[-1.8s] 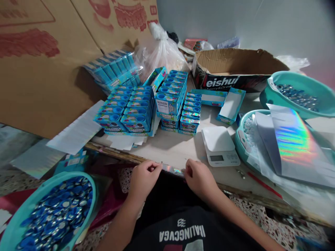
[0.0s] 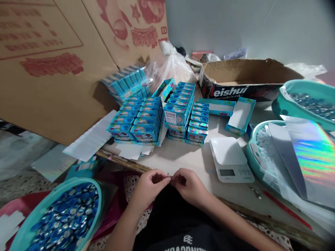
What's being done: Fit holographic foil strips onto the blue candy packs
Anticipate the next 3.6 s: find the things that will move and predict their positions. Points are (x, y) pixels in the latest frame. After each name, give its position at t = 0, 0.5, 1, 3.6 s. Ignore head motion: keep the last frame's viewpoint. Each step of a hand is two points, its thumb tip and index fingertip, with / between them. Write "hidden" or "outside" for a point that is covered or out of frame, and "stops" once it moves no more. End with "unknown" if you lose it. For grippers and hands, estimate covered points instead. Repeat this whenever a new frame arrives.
holographic foil sheet: (312, 159) (312, 159) (312, 159) (168, 171)
holographic foil strip: (172, 178) (162, 179) (175, 181) hidden
left hand: (169, 178)/(167, 180) (160, 177)/(153, 171) (166, 184)/(170, 183) (177, 186)/(178, 198)
right hand: (174, 183)/(172, 184) (172, 186)/(170, 184) (175, 180)/(175, 177) (249, 213)/(272, 192)

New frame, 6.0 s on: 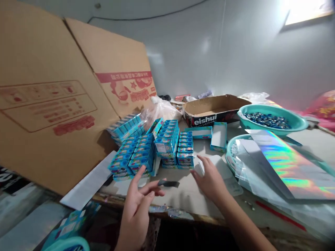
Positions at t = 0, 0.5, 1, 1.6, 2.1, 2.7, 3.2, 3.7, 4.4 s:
tray of blue candy packs: (185, 149) (185, 148) (184, 148) (182, 171) (187, 159) stops
holographic foil strip: (168, 183) (168, 190) (167, 196) (168, 188) (187, 176) (185, 177) (188, 174) (190, 174) (189, 170)
right hand: (193, 169)/(196, 155) (189, 167)/(187, 149) (188, 169)/(187, 155) (189, 206)/(181, 185) (193, 179)/(188, 166) (195, 169)/(195, 169) (195, 170)/(198, 173) (195, 166)/(196, 168) (197, 165)/(197, 171)

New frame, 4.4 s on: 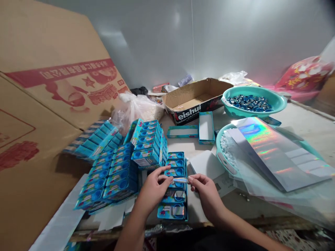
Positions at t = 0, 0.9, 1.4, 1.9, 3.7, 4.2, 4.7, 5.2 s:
holographic foil sheet: (277, 153) (277, 153) (277, 153) (277, 153) (264, 153) (278, 146) (138, 189) outside
holographic foil strip: (180, 180) (179, 182) (179, 181) (178, 184) (175, 174) stops
left hand: (173, 175)/(171, 166) (170, 176)/(170, 186) (171, 178)/(172, 184) (172, 178)/(168, 180) unknown
right hand: (188, 177)/(189, 182) (190, 178)/(190, 183) (189, 178)/(189, 183) (185, 182)/(188, 189) (297, 155)/(302, 153) (309, 150)/(308, 152) (210, 210)/(210, 226) outside

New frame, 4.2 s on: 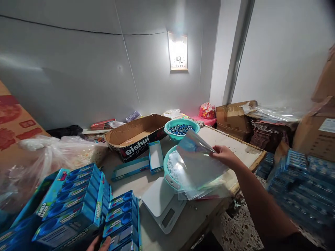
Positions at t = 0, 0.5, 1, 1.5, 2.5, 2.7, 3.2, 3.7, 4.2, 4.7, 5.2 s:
holographic foil sheet: (198, 155) outside hidden hidden hidden hidden hidden hidden hidden outside hidden
right hand: (208, 153)/(210, 154) (134, 222)/(134, 236) unknown

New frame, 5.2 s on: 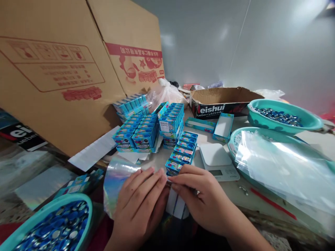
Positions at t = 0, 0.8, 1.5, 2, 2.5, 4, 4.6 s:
holographic foil sheet: (152, 192) (147, 191) (141, 197) (141, 198) (142, 202) (155, 234) (146, 234)
left hand: (160, 188)/(166, 180) (153, 193)/(161, 195) (149, 198)/(158, 194) (147, 205)/(157, 194) (149, 202)/(151, 200) (162, 205)/(160, 214) (146, 207)/(148, 215)
right hand: (175, 184)/(169, 195) (175, 184)/(163, 191) (171, 188)/(164, 194) (167, 192)/(163, 199) (164, 195)/(157, 203) (169, 200)/(161, 207) (160, 199)/(155, 209)

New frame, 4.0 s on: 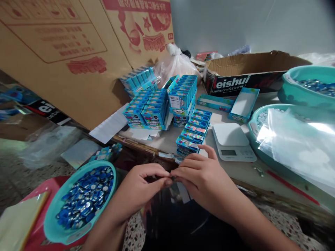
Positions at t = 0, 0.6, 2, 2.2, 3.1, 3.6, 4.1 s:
holographic foil sheet: (166, 199) (159, 197) (159, 189) (157, 188) (249, 157) (321, 132) (321, 132)
holographic foil strip: hidden hidden hidden hidden (201, 134) (195, 105) (162, 126)
left hand: (172, 178)/(171, 185) (157, 177)/(160, 184) (154, 185)/(158, 176) (157, 187)/(160, 182) (191, 133)/(184, 129) (195, 106)/(181, 95) (161, 123)/(152, 116)
right hand: (180, 174)/(172, 179) (170, 172)/(166, 180) (169, 170)/(160, 178) (168, 171)/(161, 177) unknown

